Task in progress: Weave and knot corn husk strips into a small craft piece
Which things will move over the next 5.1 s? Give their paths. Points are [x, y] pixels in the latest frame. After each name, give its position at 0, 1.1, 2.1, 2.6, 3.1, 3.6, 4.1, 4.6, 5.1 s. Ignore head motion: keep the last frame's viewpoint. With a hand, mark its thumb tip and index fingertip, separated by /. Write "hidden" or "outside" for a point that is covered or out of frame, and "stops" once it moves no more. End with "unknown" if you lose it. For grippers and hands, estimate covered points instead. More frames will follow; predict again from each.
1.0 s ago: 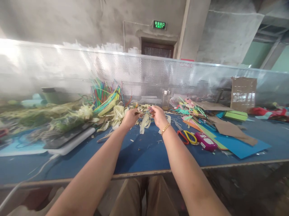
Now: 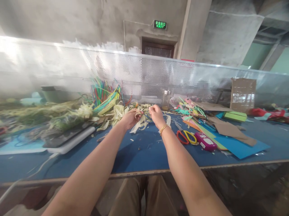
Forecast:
red and yellow scissors: [185, 136] [185, 136] [185, 136] [181, 134] [183, 128] [155, 141] [153, 140] [153, 140] [171, 134]
knotted corn husk craft piece: [142, 118] [144, 120] [141, 116] [145, 120] stops
left hand: [141, 114]/[139, 112] [145, 114]/[144, 113] [146, 118]/[143, 118] [144, 116]/[141, 116] [144, 116]/[144, 116] stops

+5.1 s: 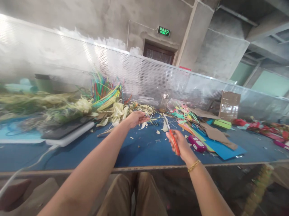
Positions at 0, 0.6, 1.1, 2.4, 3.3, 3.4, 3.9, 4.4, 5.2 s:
red and yellow scissors: [171, 134] [184, 143] stops
left hand: [146, 115]/[145, 115] [151, 118]/[148, 119] [139, 119]/[137, 120] [140, 130]/[141, 132] [146, 127]/[142, 126] [144, 125]/[141, 124] [142, 123]/[139, 122] [142, 125]/[140, 125] unknown
right hand: [166, 134]/[167, 133] [161, 122]/[157, 129] [160, 114]/[158, 116] [161, 117]/[161, 118] [167, 114]/[163, 114] [169, 115]/[164, 115] [157, 119]/[158, 117] [157, 120]/[156, 118] [147, 130]/[144, 128]

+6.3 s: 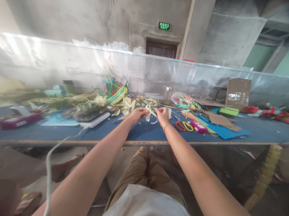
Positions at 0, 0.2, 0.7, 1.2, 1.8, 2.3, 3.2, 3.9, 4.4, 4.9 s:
knotted corn husk craft piece: [150, 113] [150, 113] [151, 114] [151, 114] [146, 114] [144, 114] [144, 113] [146, 113] [146, 115] [147, 116]
right hand: [155, 109]/[158, 111] [151, 110]/[153, 112] [152, 111]/[152, 113] [157, 106]/[153, 109] [148, 113]/[146, 109] [150, 115]/[146, 106] [152, 114]/[151, 101] [154, 110]/[152, 108] [151, 112]/[151, 114] [152, 112]/[151, 113]

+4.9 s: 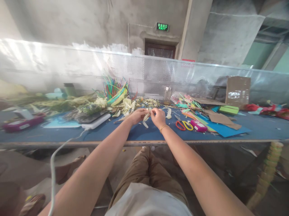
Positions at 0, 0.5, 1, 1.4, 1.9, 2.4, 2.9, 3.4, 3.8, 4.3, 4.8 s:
left hand: [149, 112]/[149, 112] [150, 114]/[149, 113] [149, 112]/[149, 113] [148, 109]/[148, 114] [151, 119]/[151, 117] [147, 117]/[148, 116] [146, 114]/[146, 118] [146, 111]/[144, 118] stops

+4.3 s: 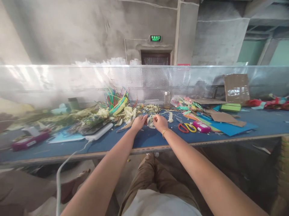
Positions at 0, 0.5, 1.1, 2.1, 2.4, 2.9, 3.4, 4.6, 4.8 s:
left hand: [148, 116]/[148, 122] [148, 115]/[148, 122] [151, 120]/[150, 119] [153, 122]/[151, 121] [152, 120]/[150, 120] [146, 116]/[145, 117] unknown
right hand: [154, 120]/[154, 121] [154, 119]/[153, 120] [151, 120]/[150, 120] [153, 115]/[156, 113] [154, 116]/[158, 112] [159, 114]/[163, 111] [162, 114]/[166, 111] [154, 119]/[151, 114] [157, 116]/[154, 114]

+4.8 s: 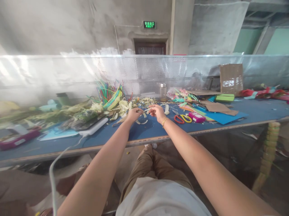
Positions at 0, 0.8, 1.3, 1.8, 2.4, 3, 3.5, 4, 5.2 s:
right hand: [152, 108]/[149, 106] [148, 111]/[148, 112] stops

